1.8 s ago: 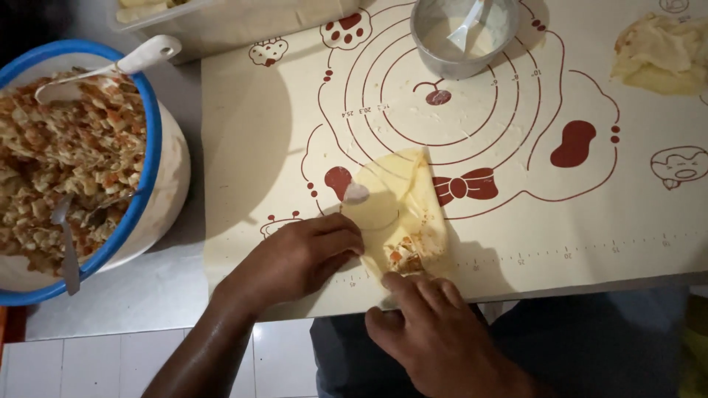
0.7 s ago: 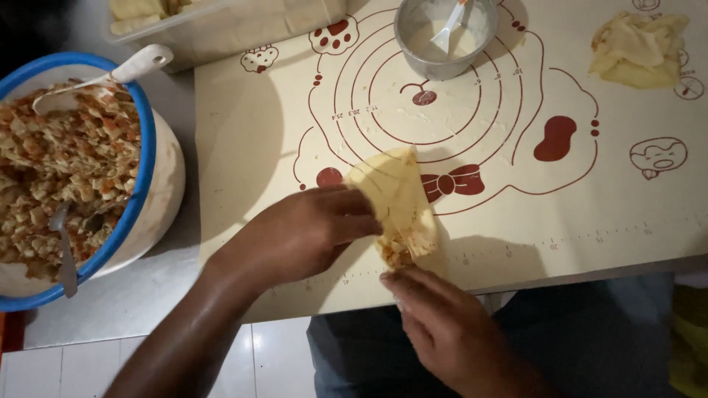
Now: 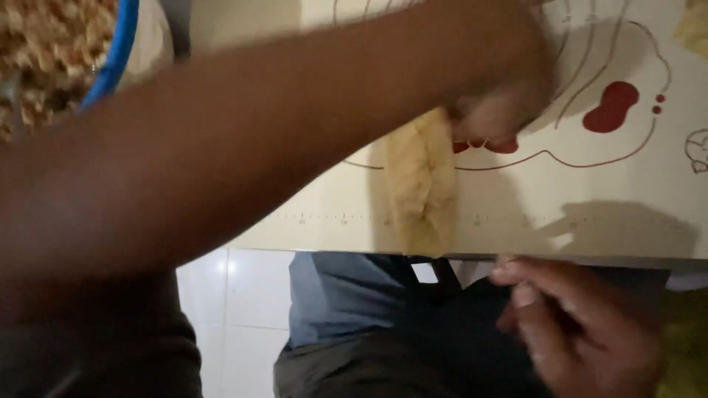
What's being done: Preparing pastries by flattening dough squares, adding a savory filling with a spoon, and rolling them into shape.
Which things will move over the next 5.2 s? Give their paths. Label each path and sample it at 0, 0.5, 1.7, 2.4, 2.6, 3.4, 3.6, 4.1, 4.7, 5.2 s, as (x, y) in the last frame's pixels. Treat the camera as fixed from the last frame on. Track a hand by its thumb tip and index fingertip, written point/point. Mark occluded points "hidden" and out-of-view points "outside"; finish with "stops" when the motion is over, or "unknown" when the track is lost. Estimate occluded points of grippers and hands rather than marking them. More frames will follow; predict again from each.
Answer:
right hand: (522, 282)/(502, 270) (467, 164)/(449, 140) (454, 119)/(422, 118) (515, 68)/(493, 39) (583, 41)/outside (563, 146)/(499, 100) (562, 108)/(462, 104) (542, 86)/(447, 102) (507, 94)/(402, 100) (469, 98)/(390, 88)

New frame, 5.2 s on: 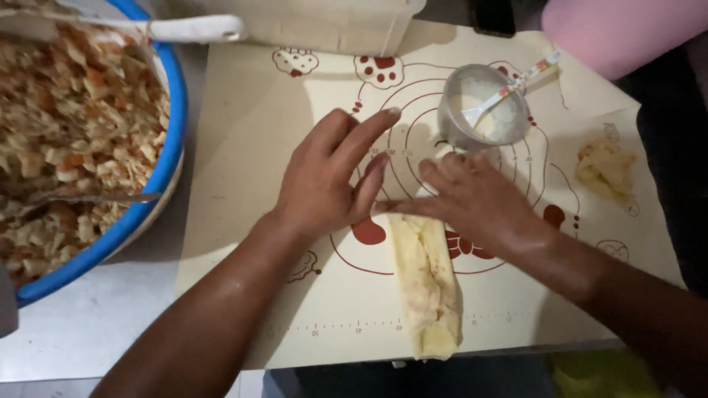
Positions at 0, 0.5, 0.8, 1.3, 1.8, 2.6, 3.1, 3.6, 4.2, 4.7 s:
filled pastry wrapper roll: (426, 283) (426, 283) (426, 283) (433, 286) (430, 285) (424, 263) (424, 256) (427, 250) (427, 243) (425, 235)
left hand: (381, 154)/(392, 114) (378, 221)/(394, 208) (361, 314)/(382, 294) (420, 351)/(422, 348) (435, 358)/(431, 349) (411, 287)/(405, 280) (419, 303)/(433, 288) (421, 282)/(424, 266) (413, 267)/(424, 243) (411, 256)/(421, 236)
right hand: (448, 201)/(386, 189) (497, 239)/(465, 214) (527, 311)/(491, 287) (458, 346)/(457, 338) (454, 344)/(455, 338) (439, 323)/(434, 316) (447, 293)/(441, 285) (446, 284)/(440, 266) (442, 262)/(435, 240) (438, 252)/(430, 234)

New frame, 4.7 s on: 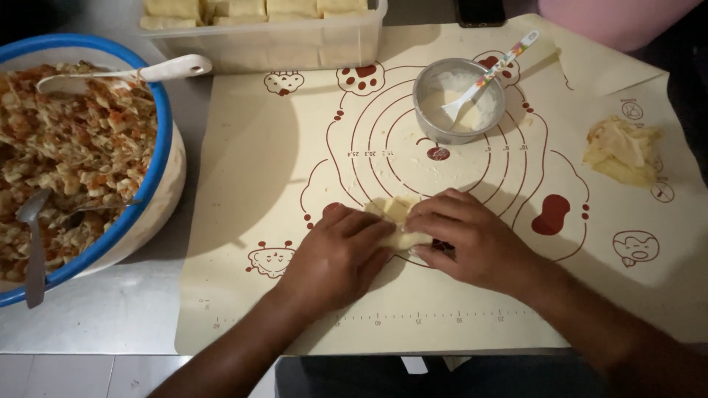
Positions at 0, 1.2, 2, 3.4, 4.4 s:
filled pastry wrapper roll: (400, 230) (395, 210) (393, 214) outside hidden
left hand: (385, 250)/(393, 230) (383, 227)/(386, 198) (340, 165)/(339, 154) (342, 169)/(358, 138) (329, 158)/(338, 134)
right hand: (415, 247)/(404, 228) (407, 223)/(397, 196) (410, 233)/(380, 199) outside outside

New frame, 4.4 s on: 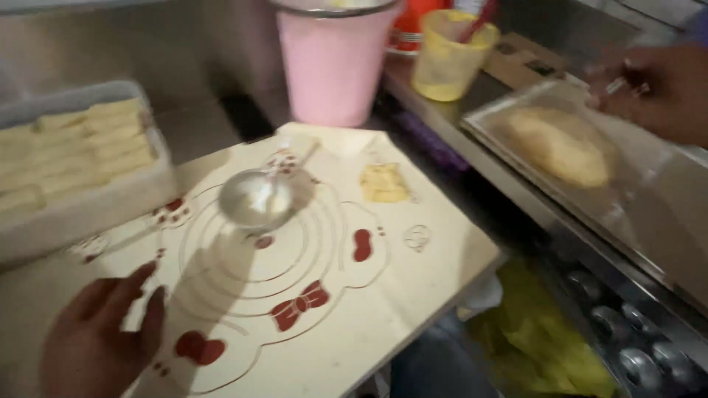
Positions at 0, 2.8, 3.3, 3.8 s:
thin round pastry wrapper: hidden (552, 148) (548, 147) (508, 125)
left hand: (154, 286)/(153, 262) (549, 126)/(563, 127) (522, 126)/(532, 125) (522, 88)/(520, 88)

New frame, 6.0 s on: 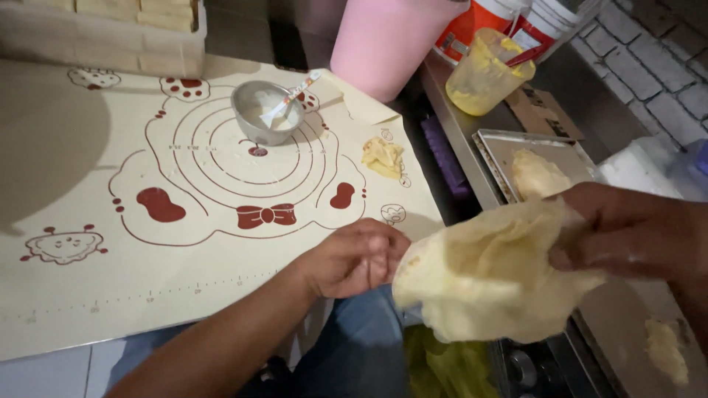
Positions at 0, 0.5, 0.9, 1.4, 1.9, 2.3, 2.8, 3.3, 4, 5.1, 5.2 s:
thin round pastry wrapper: (487, 274) (476, 286) (422, 249) (303, 256) (316, 266) (328, 253) (323, 243) (315, 248) (274, 226) (157, 205) (163, 207)
folded thin pastry wrapper: hidden hidden hidden hidden hidden hidden (309, 285) (309, 299) (392, 324) (394, 228) (394, 228)
left hand: (384, 247)/(404, 263) (422, 268)/(435, 274) (391, 225)/(417, 233) (318, 179)/(323, 206) (338, 204)/(331, 212) (337, 204)/(325, 213) (337, 187)/(311, 209) (332, 197)/(309, 225) (263, 158)/(294, 205) (157, 160)/(175, 197) (171, 167)/(187, 204)
right hand: (556, 261)/(525, 266) (529, 280)/(490, 267) (466, 219)/(436, 204) (331, 237)/(316, 215) (346, 252)/(337, 227) (350, 249)/(349, 237) (342, 254)/(339, 240) (355, 269)/(352, 264) (479, 314)/(463, 311) (431, 205)/(428, 194) (439, 202)/(436, 189)

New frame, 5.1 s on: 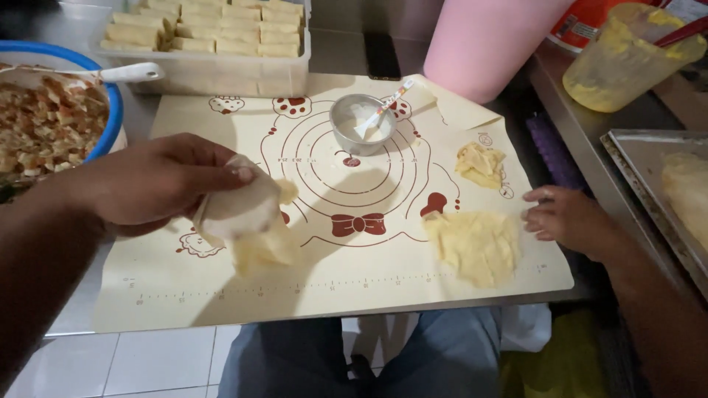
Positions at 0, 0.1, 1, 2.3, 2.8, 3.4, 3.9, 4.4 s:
thin round pastry wrapper: (249, 216) (252, 218) (314, 249) (343, 211) (319, 230) (329, 254) (326, 247) (326, 247)
left hand: (251, 177)/(265, 208) (261, 183)/(273, 214) (279, 223)/(279, 248) (281, 176)/(288, 188) (273, 278)/(288, 270) (334, 206)/(343, 199) (303, 241)/(303, 186) (92, 253)/(74, 178)
right hand: (526, 218)/(522, 205) (536, 215)/(533, 200) (368, 236)/(361, 225) (401, 179)/(395, 176) (366, 282)/(349, 271) (362, 202)/(359, 201) (366, 268)/(367, 211) (222, 208)/(197, 162)

